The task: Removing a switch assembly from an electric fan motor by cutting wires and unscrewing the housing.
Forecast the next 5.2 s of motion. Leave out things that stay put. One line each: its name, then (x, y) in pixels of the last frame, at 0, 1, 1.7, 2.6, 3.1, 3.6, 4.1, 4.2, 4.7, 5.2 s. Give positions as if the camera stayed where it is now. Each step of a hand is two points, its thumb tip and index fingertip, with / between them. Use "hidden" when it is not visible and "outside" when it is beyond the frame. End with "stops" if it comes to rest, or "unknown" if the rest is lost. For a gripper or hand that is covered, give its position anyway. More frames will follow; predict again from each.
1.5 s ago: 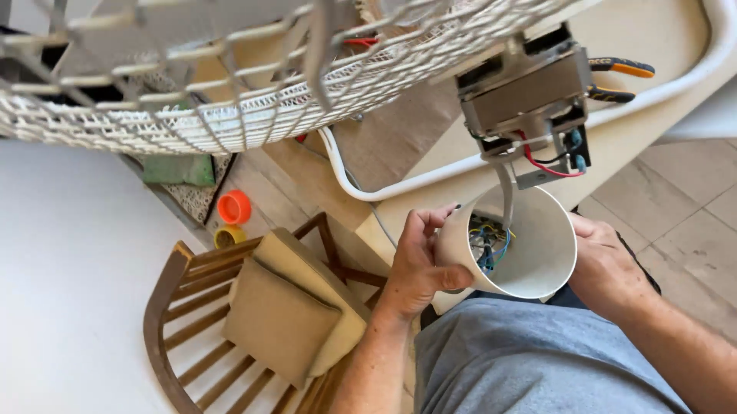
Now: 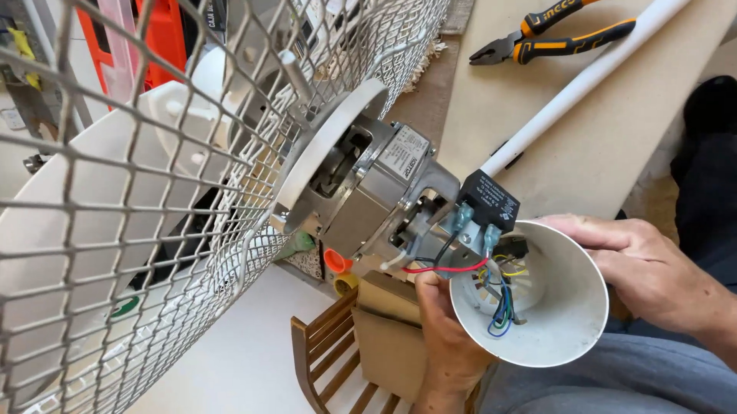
white plastic motor housing: (530, 293) (505, 297) (510, 292) (514, 283) (511, 284) (513, 288) (490, 295) (490, 292) (490, 281) (483, 282)
left hand: (523, 325)/(460, 278) (461, 412)/(444, 301) (472, 392)/(448, 288) (483, 315)/(444, 236) (480, 346)/(449, 287) (482, 348)/(454, 276) (432, 330)/(436, 245) (425, 329)/(439, 242) (454, 322)/(443, 279) (452, 327)/(445, 263)
right hand: (565, 255)/(520, 241) (556, 250)/(522, 223) (552, 244)/(508, 216) (549, 243)/(508, 223) (546, 247)/(508, 230) (536, 244)/(502, 246) (529, 256)/(486, 227) (526, 250)/(491, 238) (523, 378)/(484, 318) (494, 336)/(469, 314)

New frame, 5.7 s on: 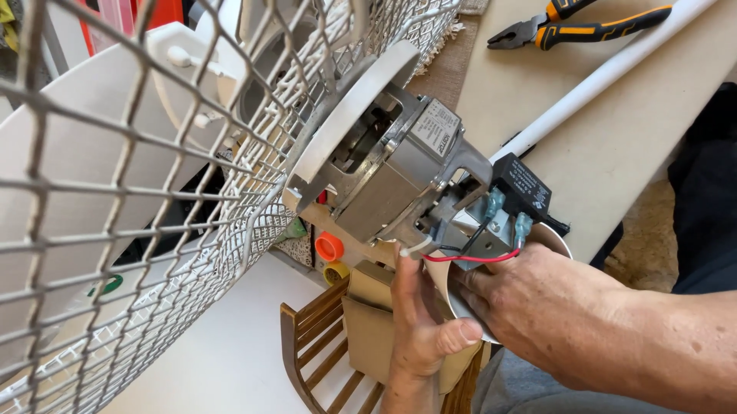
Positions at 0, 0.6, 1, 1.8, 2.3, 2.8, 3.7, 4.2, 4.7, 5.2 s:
white plastic motor housing: (497, 278) (498, 280) (491, 280) (495, 261) (499, 257) (492, 238) (483, 251) (488, 250) (484, 251) (479, 256)
stubby red and black screwdriver: hidden hidden hidden hidden hidden hidden hidden (322, 272) (456, 292) hidden
left hand: (476, 326)/(455, 251) (473, 319)/(457, 242) (467, 317)/(427, 244) (442, 299)/(452, 231) (444, 297)/(453, 223) (441, 272)/(458, 210) (304, 196)/(305, 201) (331, 271)/(330, 279) (465, 308)/(441, 314) (470, 245)/(456, 234)
right hand: (530, 329)/(482, 302) (548, 327)/(544, 329) (557, 346)/(560, 342) (625, 307)/(596, 264) (611, 295)/(592, 264) (515, 309)/(539, 166) (485, 298)/(528, 182) (485, 295)/(534, 184) (477, 288)/(523, 189) (456, 286)/(484, 207)

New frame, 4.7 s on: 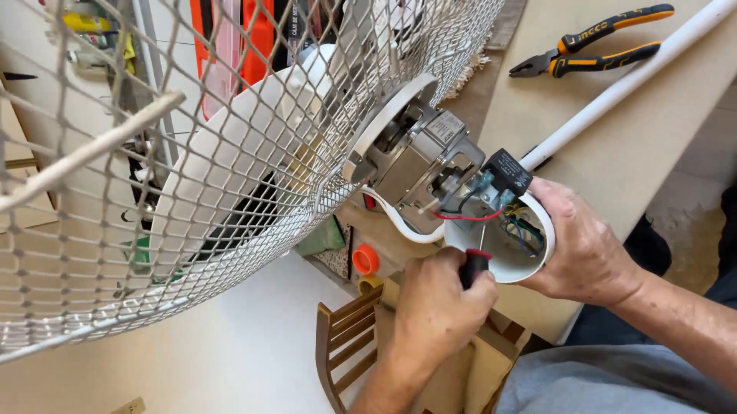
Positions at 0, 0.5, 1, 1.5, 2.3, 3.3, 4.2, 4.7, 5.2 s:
white plastic motor housing: (502, 236) (499, 242) (498, 238) (502, 234) (516, 232) (511, 247) (522, 240) (504, 254) (497, 246)
stubby red and black screwdriver: (476, 263) hidden hidden hidden (535, 231) (531, 219) (561, 238) (559, 281) (496, 254)
left hand: (482, 275)/(464, 283) (491, 231)/(481, 225) (490, 232)/(478, 230) (496, 230)/(485, 206) (473, 240)/(471, 204) (503, 271)/(469, 221) (500, 275)/(455, 218) (494, 291)/(461, 221) (507, 290)/(456, 221)
right hand: (497, 269)/(533, 184) (480, 269)/(502, 199) (487, 254)/(503, 198) (489, 240)/(513, 190) (517, 268)/(538, 173) (563, 233)/(559, 236) (577, 238)/(592, 227) (551, 216)/(514, 229) (508, 275)/(487, 251)

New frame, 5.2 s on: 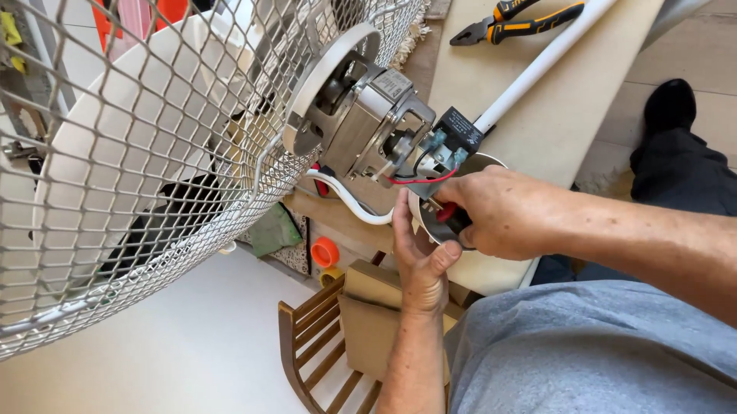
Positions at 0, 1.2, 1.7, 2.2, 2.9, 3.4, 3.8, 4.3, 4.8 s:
left hand: (464, 248)/(409, 188) (452, 232)/(402, 179) (454, 237)/(396, 178) (453, 238)/(398, 182) (453, 237)/(395, 180) (452, 233)/(391, 180) (446, 238)/(392, 185) stops
right hand: (465, 234)/(442, 214) (444, 208)/(446, 203) (443, 213)/(448, 207) (440, 211)/(446, 206) (438, 217)/(446, 212) (432, 219)/(442, 214) (431, 217)/(442, 213) (436, 216)/(444, 215) (440, 213)/(438, 204)

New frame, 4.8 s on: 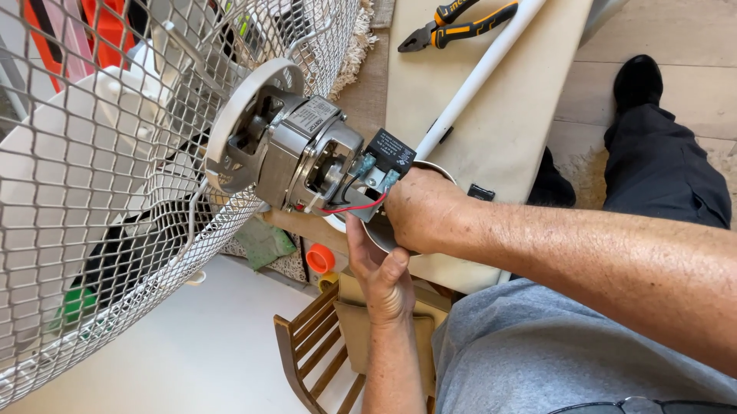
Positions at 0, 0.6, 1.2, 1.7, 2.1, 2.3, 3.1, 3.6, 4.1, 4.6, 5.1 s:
left hand: (404, 251)/(351, 200) (406, 251)/(348, 197) (411, 253)/(354, 201) (409, 251)/(352, 195) (407, 252)/(353, 199) (410, 250)/(355, 199) (398, 244)/(364, 188) (403, 256)/(374, 193) (421, 254)/(389, 195) stops
right hand: (402, 225)/(401, 216) (406, 226)/(400, 215) (407, 220)/(404, 215) (406, 222)/(406, 222) (407, 225)/(410, 228) (407, 222)/(411, 227) (423, 211)/(430, 217) (420, 190)/(422, 193) (424, 187)/(429, 184) (435, 195)/(431, 190) (423, 200)/(416, 186)

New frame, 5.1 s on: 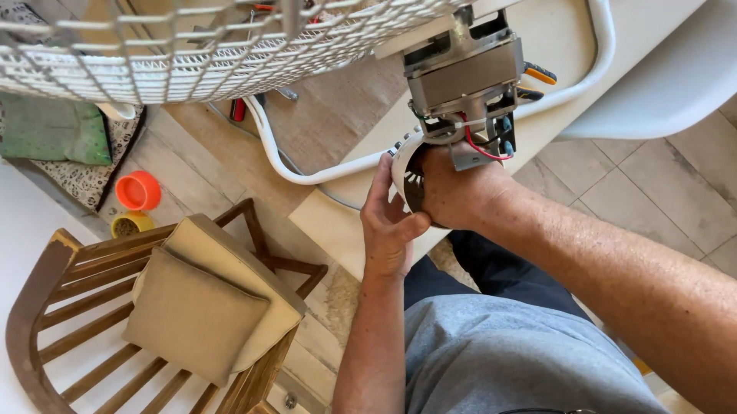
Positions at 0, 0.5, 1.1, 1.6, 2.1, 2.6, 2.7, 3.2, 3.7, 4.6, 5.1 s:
white plastic motor housing: (415, 173) (414, 174) (404, 178) (406, 206) (441, 224) (447, 231) (443, 228) (447, 217) (418, 206) (391, 209) (401, 208)
stubby red and black screwdriver: hidden hidden hidden hidden hidden hidden hidden (471, 235) (510, 236) (489, 232) (479, 215)
left hand: (429, 224)/(387, 159) (434, 224)/(387, 157) (420, 225)/(371, 160) (392, 228)/(352, 173) (432, 252)/(392, 199) (440, 272)/(399, 218) (435, 267)/(396, 214) (480, 263)/(379, 212) (473, 248)/(355, 216) (435, 248)/(360, 242) (439, 278)/(361, 269)
right hand: (432, 182)/(429, 168) (433, 193)/(426, 177) (407, 192)/(415, 187) (391, 214)/(390, 218) (424, 246)/(429, 254) (446, 256)/(438, 261) (438, 259)/(439, 258) (495, 252)/(478, 242) (533, 252)/(491, 230) (491, 262)/(471, 240) (447, 236)/(451, 237)

